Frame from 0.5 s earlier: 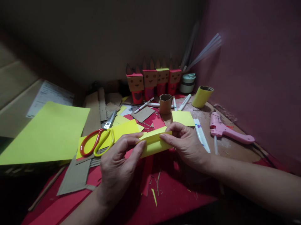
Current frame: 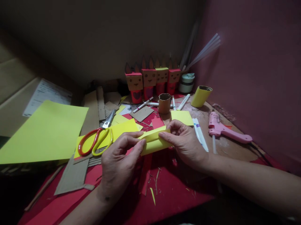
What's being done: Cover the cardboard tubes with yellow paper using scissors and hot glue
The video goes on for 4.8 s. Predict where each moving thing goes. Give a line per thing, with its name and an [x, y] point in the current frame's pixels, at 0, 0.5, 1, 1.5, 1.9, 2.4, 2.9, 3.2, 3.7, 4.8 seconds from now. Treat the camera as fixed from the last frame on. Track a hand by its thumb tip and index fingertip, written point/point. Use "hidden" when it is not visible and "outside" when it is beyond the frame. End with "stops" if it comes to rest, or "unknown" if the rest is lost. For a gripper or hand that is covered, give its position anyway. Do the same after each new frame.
cardboard tube wrapped in yellow paper: [154, 141] [154, 139] [152, 141] [155, 140] [152, 141] [149, 144] [152, 140] [151, 142] [152, 142] [151, 146]
scissors with red and yellow handles: [100, 134] [100, 134] [100, 134] [100, 134] [100, 134] [100, 134] [100, 134] [100, 134] [101, 136] [81, 170]
left hand: [144, 141]/[143, 147] [148, 140]/[141, 132] [154, 142]/[141, 124] [149, 143]/[140, 126] [145, 142]/[136, 126] [157, 145]/[142, 127] [144, 146]/[142, 128] [145, 145]/[143, 138] [106, 134]/[105, 129] [82, 176]/[92, 150]
right hand: [160, 135]/[169, 133] [159, 136]/[160, 121] [159, 140]/[158, 125] [157, 143]/[156, 127] [160, 142]/[153, 124] [158, 148]/[148, 127] [161, 138]/[154, 125] [162, 139]/[154, 128] [171, 117]/[156, 128] [171, 115]/[150, 127]

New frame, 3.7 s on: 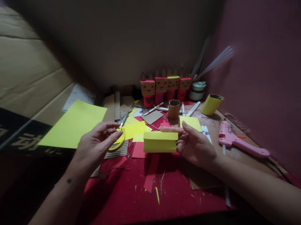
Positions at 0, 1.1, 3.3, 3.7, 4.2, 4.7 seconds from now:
cardboard tube wrapped in yellow paper: [160, 142] [159, 145] [159, 151] stops
scissors with red and yellow handles: [117, 133] [99, 159] [114, 162] [114, 161] [115, 161] [117, 160]
left hand: [121, 130]/[120, 127] [100, 164]/[109, 144] [97, 164]/[116, 144] [90, 169]/[116, 143] [93, 172]/[116, 143] [99, 165]/[119, 141]
right hand: [180, 120]/[165, 129] [179, 119]/[160, 129] [177, 122]/[154, 136] [176, 122]/[159, 136] [178, 121]/[155, 134] [179, 120]/[156, 136]

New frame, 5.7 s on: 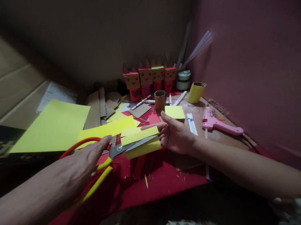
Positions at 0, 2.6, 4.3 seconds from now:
right hand: [159, 111]/[139, 126] [157, 123]/[145, 127] [154, 133]/[146, 123]

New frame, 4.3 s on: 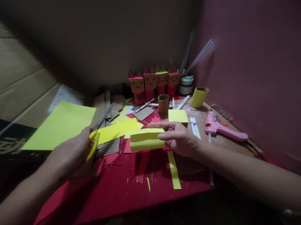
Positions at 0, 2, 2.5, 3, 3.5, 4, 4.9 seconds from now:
cardboard tube wrapped in yellow paper: [147, 140] [141, 133] [141, 132] [143, 134] [144, 136] stops
pink hot glue gun: [219, 128] [219, 128] [220, 123] [181, 141] [160, 142] [162, 142] [163, 140]
right hand: [158, 135]/[150, 126] [202, 116]/[193, 105] [224, 131]/[219, 114] [181, 155]/[166, 131] [161, 155]/[143, 135] [160, 154]/[145, 137] [160, 154]/[147, 137]

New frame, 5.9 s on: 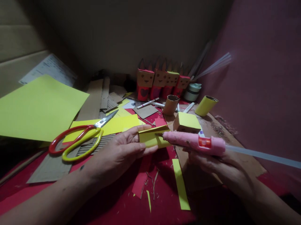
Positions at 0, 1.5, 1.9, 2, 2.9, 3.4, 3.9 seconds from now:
pink hot glue gun: [197, 143] [213, 141] [230, 144] [238, 145] [216, 148] [216, 147] [237, 136]
left hand: [151, 147]/[158, 127] [149, 144]/[154, 125] [149, 144]/[154, 124] [148, 143]/[152, 124] [149, 146]/[154, 125] [150, 146]/[156, 125] [148, 143]/[151, 122]
right hand: [193, 156]/[178, 135] [208, 150]/[193, 133] [220, 156]/[212, 140] [226, 158]/[214, 145] [212, 161]/[198, 146] [212, 162]/[199, 145] [232, 143]/[224, 134]

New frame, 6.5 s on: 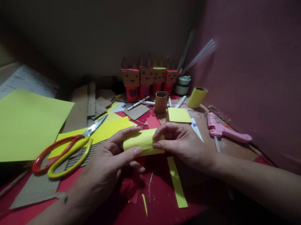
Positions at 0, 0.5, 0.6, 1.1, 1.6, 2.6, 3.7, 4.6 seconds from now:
cardboard tube wrapped in yellow paper: [143, 142] [143, 145] [144, 145] [150, 141] [150, 141] [146, 142] [153, 133] [151, 144]
left hand: [147, 150]/[142, 130] [148, 147]/[144, 131] [148, 145]/[145, 131] [146, 151]/[139, 125] [149, 150]/[140, 125] [149, 147]/[138, 124] [143, 147]/[132, 123] [128, 139]/[143, 127]
right hand: [153, 146]/[155, 141] [150, 153]/[145, 138] [150, 153]/[145, 137] [156, 147]/[150, 127] [154, 150]/[149, 123] [153, 152]/[147, 129] [164, 136]/[157, 109] [156, 131]/[152, 116]

